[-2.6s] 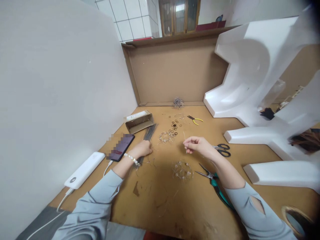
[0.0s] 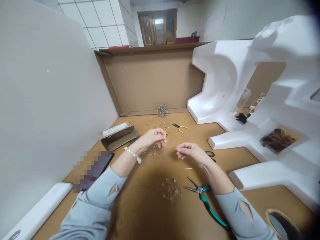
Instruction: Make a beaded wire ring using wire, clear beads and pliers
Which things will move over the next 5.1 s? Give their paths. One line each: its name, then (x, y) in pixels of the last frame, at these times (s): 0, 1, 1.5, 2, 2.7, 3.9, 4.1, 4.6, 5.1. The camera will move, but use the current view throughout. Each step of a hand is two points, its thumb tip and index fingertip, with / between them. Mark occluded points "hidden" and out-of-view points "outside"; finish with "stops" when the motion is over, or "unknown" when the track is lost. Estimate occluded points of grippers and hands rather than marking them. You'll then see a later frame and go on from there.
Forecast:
green-handled needle-nose pliers: (203, 193) (203, 193) (203, 193) (203, 193) (205, 195) (195, 172) stops
thin silver wire strand: (177, 149) (173, 154) (175, 155) (177, 152) (174, 153) (184, 166) (184, 166) (185, 169) (185, 169)
left hand: (166, 136)/(164, 137) (175, 151)/(172, 149) (177, 153)/(175, 153) (176, 150)/(174, 151) (174, 150)/(172, 148) (180, 172)/(185, 168) (180, 172)/(185, 169) stops
right hand: (176, 150)/(176, 151) (172, 159)/(173, 160) (175, 160)/(173, 162) (179, 154)/(179, 155) (212, 210)/(206, 185) (198, 186)/(191, 175) (197, 185)/(191, 175) (196, 181)/(194, 180) (196, 184)/(191, 179)

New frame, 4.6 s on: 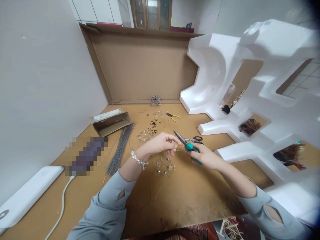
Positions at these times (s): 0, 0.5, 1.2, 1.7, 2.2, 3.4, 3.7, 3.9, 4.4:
thin silver wire strand: (180, 145) (180, 145) (180, 147) (174, 148) (172, 139) (178, 143) (177, 147) stops
left hand: (178, 147)/(181, 146) (177, 148)/(182, 146) (178, 149)/(183, 147) (177, 146)/(181, 145) (177, 139)/(179, 138) (181, 143)/(184, 142) (183, 145)/(186, 143) stops
right hand: (189, 155)/(187, 154) (189, 156)/(185, 153) (189, 157)/(186, 154) (192, 157)/(185, 152) (198, 153)/(190, 149) (196, 152)/(188, 147) (195, 153)/(187, 148) (194, 153)/(189, 150) (195, 154)/(190, 151)

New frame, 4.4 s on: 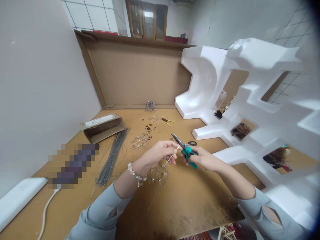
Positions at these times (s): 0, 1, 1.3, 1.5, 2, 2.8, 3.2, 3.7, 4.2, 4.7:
thin silver wire strand: (173, 154) (172, 154) (170, 155) (171, 151) (170, 145) (170, 150) (171, 149) (169, 151) (173, 147) (173, 148)
left hand: (179, 151)/(181, 150) (178, 150)/(178, 150) (176, 150)/(175, 151) (175, 147)/(172, 147) (171, 144)/(169, 143) (171, 146)/(169, 147) (171, 146)/(169, 146) (166, 147)/(163, 146) (172, 153)/(171, 154) (171, 149)/(171, 152)
right hand: (189, 160)/(184, 157) (184, 155)/(184, 156) (183, 150)/(184, 153) (182, 155)/(185, 153) (172, 149)/(170, 152) (173, 152)/(172, 154) (173, 152)/(172, 154) (175, 151)/(174, 152) (177, 153)/(175, 155) (175, 151)/(174, 153)

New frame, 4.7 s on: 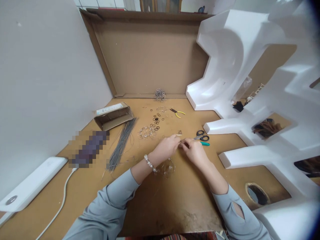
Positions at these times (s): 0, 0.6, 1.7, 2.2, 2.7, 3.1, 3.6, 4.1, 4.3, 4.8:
green-handled needle-nose pliers: (199, 143) (199, 143) (199, 143) (190, 150) (198, 143) (200, 140) (197, 140) (202, 139) (204, 140) (206, 143)
left hand: (178, 143)/(178, 146) (182, 143)/(179, 144) (184, 144)/(181, 145) (180, 139)/(178, 141) (176, 135)/(174, 138) (177, 138)/(173, 140) (177, 139)/(171, 142) (179, 137)/(179, 140) (180, 139)/(179, 140) (177, 144)/(168, 147)
right hand: (183, 145)/(181, 147) (182, 143)/(183, 144) (181, 146)/(183, 144) (194, 160)/(194, 142) (202, 146)/(201, 138) (204, 138)/(202, 131) (203, 136)/(200, 130) (211, 143)/(208, 141) (216, 142)/(212, 140) (222, 146)/(216, 145)

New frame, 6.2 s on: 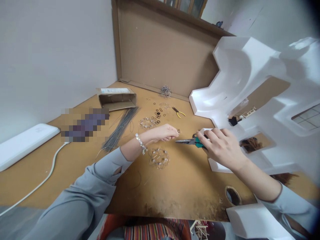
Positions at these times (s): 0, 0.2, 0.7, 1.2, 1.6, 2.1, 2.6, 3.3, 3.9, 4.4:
green-handled needle-nose pliers: (199, 142) (199, 142) (199, 142) (201, 143) (202, 149) (192, 152) (188, 153) stops
thin silver wire strand: (177, 139) (176, 139) (177, 139) (179, 138) (182, 142) (179, 134) (180, 142) (169, 148) (171, 147) (170, 154)
left hand: (179, 137)/(173, 138) (179, 137)/(172, 137) (179, 138)/(173, 138) (180, 135)/(174, 138) (183, 140)/(176, 143) (181, 135)/(175, 138) (179, 144)/(172, 147) (168, 150)/(163, 151) (156, 158)/(158, 158) (157, 158)/(160, 160)
right hand: (205, 140)/(198, 134) (204, 140)/(198, 134) (206, 140)/(198, 135) (207, 147)/(203, 142) (211, 158)/(207, 157) (193, 156)/(194, 151) (184, 142)/(180, 144) (170, 148)/(170, 149) (172, 145)/(173, 148) (170, 156)/(171, 158)

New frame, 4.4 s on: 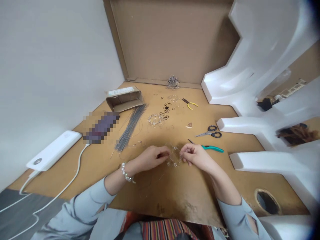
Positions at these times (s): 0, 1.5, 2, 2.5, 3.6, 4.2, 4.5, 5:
thin silver wire strand: (180, 153) (173, 156) (178, 150) (175, 151) (171, 152) (173, 151) stops
wire ring with clear beads: (174, 156) (166, 157) (166, 157) (166, 158) (163, 160) (165, 163) (163, 157) (163, 156)
left hand: (166, 158)/(169, 159) (168, 148)/(167, 150) (169, 148)/(167, 149) (168, 148)/(167, 150) (169, 148)/(167, 151) (172, 153)/(170, 155) (168, 146)/(166, 149) (168, 147)/(166, 149)
right hand: (180, 155)/(182, 157) (178, 160)/(177, 163) (179, 151)/(179, 154) (176, 153)/(177, 155) (175, 154)/(173, 157) (174, 150)/(175, 152) (176, 150)/(177, 151) (175, 152)/(175, 153)

